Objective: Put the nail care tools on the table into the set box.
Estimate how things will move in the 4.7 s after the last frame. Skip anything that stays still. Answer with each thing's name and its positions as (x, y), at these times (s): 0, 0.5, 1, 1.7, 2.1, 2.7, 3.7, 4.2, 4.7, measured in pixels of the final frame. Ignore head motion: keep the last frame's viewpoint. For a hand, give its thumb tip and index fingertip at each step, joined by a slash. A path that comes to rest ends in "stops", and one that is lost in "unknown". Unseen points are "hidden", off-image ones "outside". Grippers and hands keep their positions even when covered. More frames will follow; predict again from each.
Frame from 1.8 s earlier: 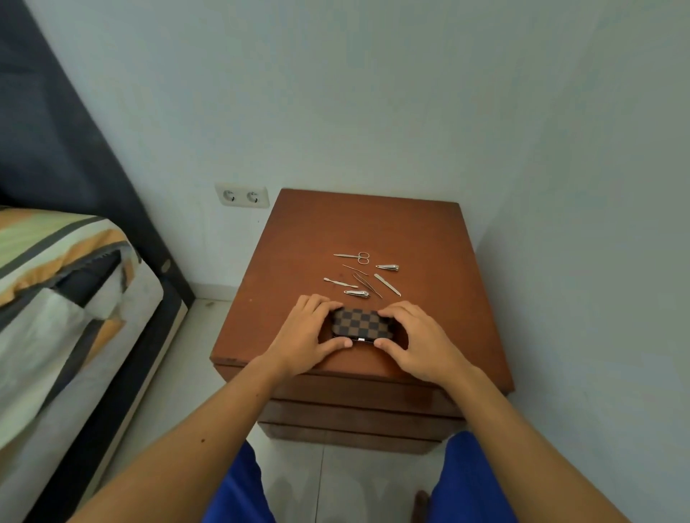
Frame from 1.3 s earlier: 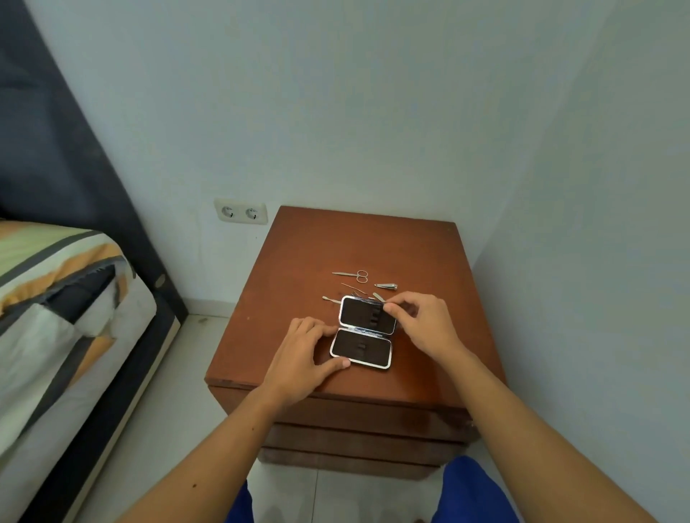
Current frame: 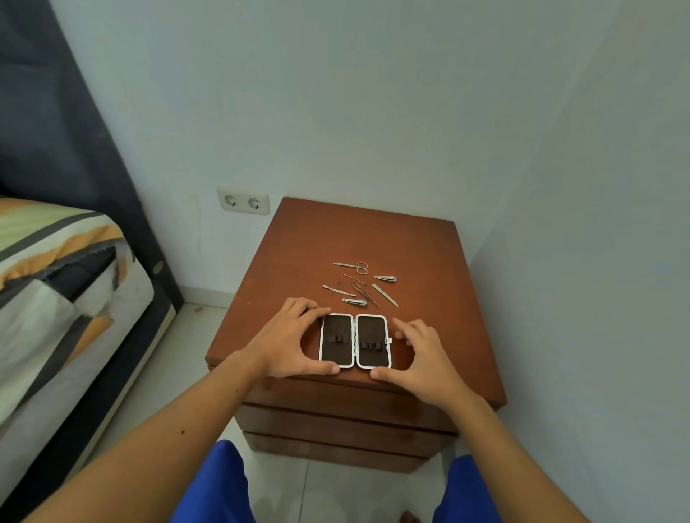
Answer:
silver nail clipper: (355, 302) (355, 302) (351, 300) (363, 321) (357, 327) (360, 332) (360, 341) stops
silver slanted nail clipper: (385, 279) (385, 279) (385, 279) (385, 279) (385, 279) (385, 279) (381, 279) (382, 279) (381, 321)
right hand: (371, 372)/(391, 318) (371, 343)/(380, 311) (357, 298)/(356, 297) (368, 317)/(369, 310) (359, 321)/(356, 314) (362, 330)/(355, 316) (383, 287)/(384, 277) (391, 281)/(389, 277) (388, 316)/(382, 309)

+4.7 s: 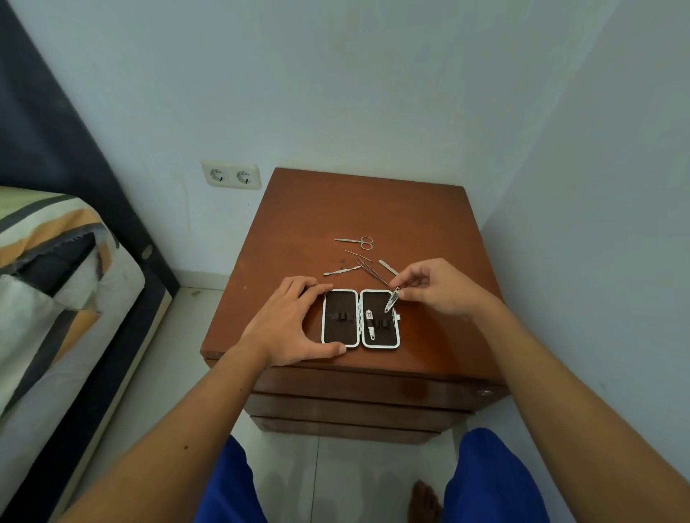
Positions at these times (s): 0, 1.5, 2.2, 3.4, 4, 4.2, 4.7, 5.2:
silver slanted nail clipper: (391, 301) (385, 328) stops
slim metal nail file: (374, 273) (374, 273) (368, 269) (344, 293) (343, 307) (343, 314) (342, 320) (342, 320)
right hand: (398, 295)/(392, 288) (384, 298)/(381, 291) (376, 271)/(374, 272) (342, 306)/(341, 271) (338, 325)/(342, 281) (341, 331)/(341, 286) (348, 305)/(345, 278) (363, 247)/(366, 238)

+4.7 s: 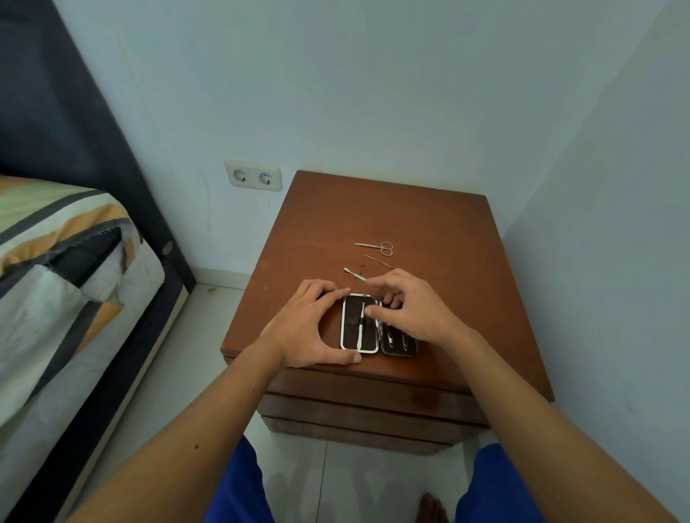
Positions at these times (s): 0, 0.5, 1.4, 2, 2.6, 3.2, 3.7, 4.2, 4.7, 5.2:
small silver scissors: (377, 247) (377, 247) (378, 254) (403, 260) (400, 300) (398, 301) (398, 321) stops
right hand: (368, 311)/(365, 283) (383, 252)/(386, 244) (389, 258)/(391, 250) (418, 257)/(418, 251) (407, 290)/(407, 285) (405, 289)/(404, 286) (395, 329)/(396, 307) (394, 344)/(391, 305) (412, 279)/(412, 277) (413, 276)/(414, 280)

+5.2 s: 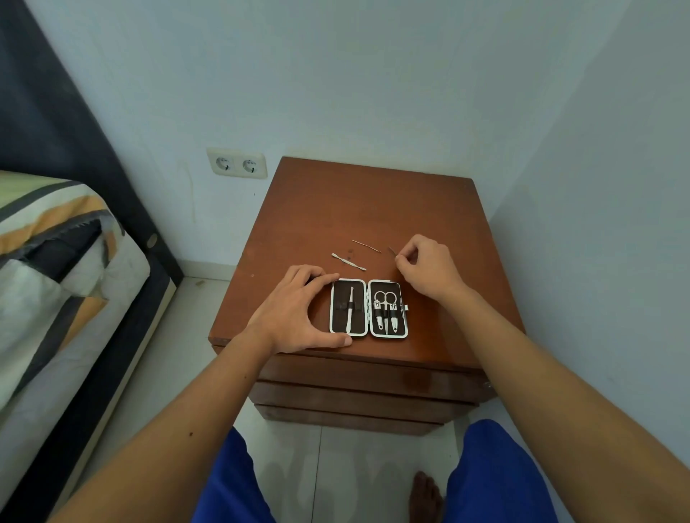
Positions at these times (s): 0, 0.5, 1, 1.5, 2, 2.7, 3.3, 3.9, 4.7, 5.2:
flat silver tweezers: (395, 256) (383, 258) (359, 280) (359, 294) (358, 302) (357, 308) stops
double-ended metal cuticle pusher: (349, 262) (349, 262) (349, 262) (349, 262) (349, 262) (344, 259) (352, 259) (340, 284) (337, 304) (337, 309)
right hand: (400, 259)/(401, 263) (377, 264)/(378, 241) (355, 276)/(361, 263) (355, 308)/(357, 281) (355, 310)/(360, 292) (346, 265)/(331, 253) (351, 251)/(358, 245) (335, 274)/(346, 263) (332, 298)/(337, 282) (333, 322)/(334, 290)

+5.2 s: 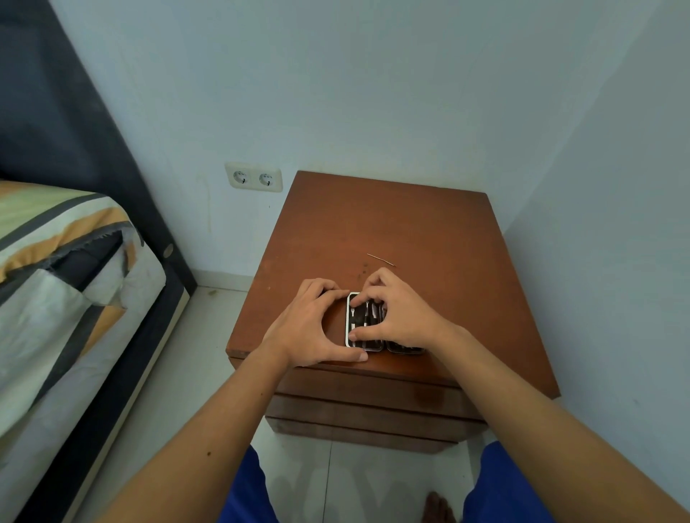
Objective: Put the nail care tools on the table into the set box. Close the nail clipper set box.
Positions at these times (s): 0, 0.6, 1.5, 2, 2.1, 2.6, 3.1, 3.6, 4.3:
brown checkered manicure case: (381, 321) (381, 321) (381, 321) (381, 321) (381, 321) (381, 321) (381, 321) (384, 323) (391, 293)
thin metal ear pick: (381, 260) (373, 256) (360, 287) (361, 298) (361, 300) (360, 314) (359, 321) (359, 326) hidden
right hand: (350, 336)/(350, 304) (379, 255)/(380, 258) (358, 284)/(359, 269) (357, 303)/(364, 288) (358, 303)/(364, 288) (356, 327)/(360, 294) (356, 338)/(360, 305) (395, 324)/(406, 293) (398, 288)/(395, 256)

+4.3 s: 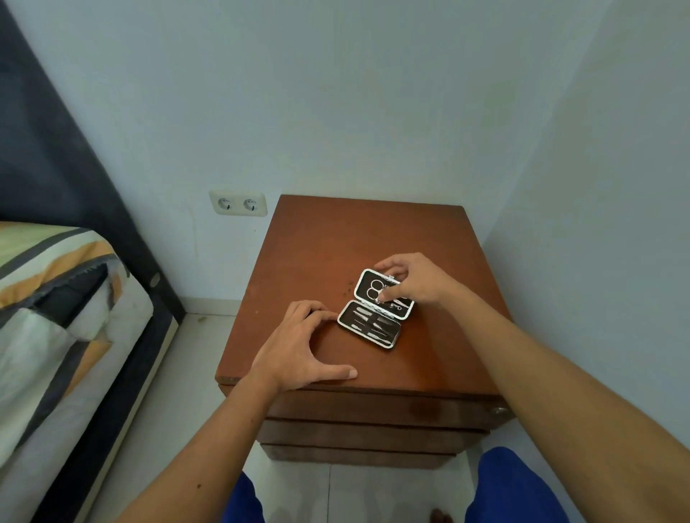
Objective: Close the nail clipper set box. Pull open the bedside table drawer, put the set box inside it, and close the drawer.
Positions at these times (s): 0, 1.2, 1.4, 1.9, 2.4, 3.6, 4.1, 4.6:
brown checkered manicure case: (376, 308) (363, 329) (362, 328) (363, 326) (363, 326) (363, 326) (363, 326) (365, 332)
brown wooden drawer: (361, 409) (361, 409) (361, 409) (361, 409) (370, 416) (382, 522) (375, 521) (375, 521)
left hand: (357, 368)/(338, 311) (343, 338)/(335, 310) (343, 338)/(335, 310) (292, 360)/(266, 319) (253, 378)/(245, 365) outside/(200, 488) (268, 458)/(238, 409) (314, 337)/(297, 301)
right hand: (383, 303)/(378, 272) (372, 338)/(371, 308) (370, 340)/(371, 310) (435, 368)/(459, 318) (498, 402)/(511, 386) outside/(556, 512) (494, 480)/(539, 428) (379, 354)/(388, 306)

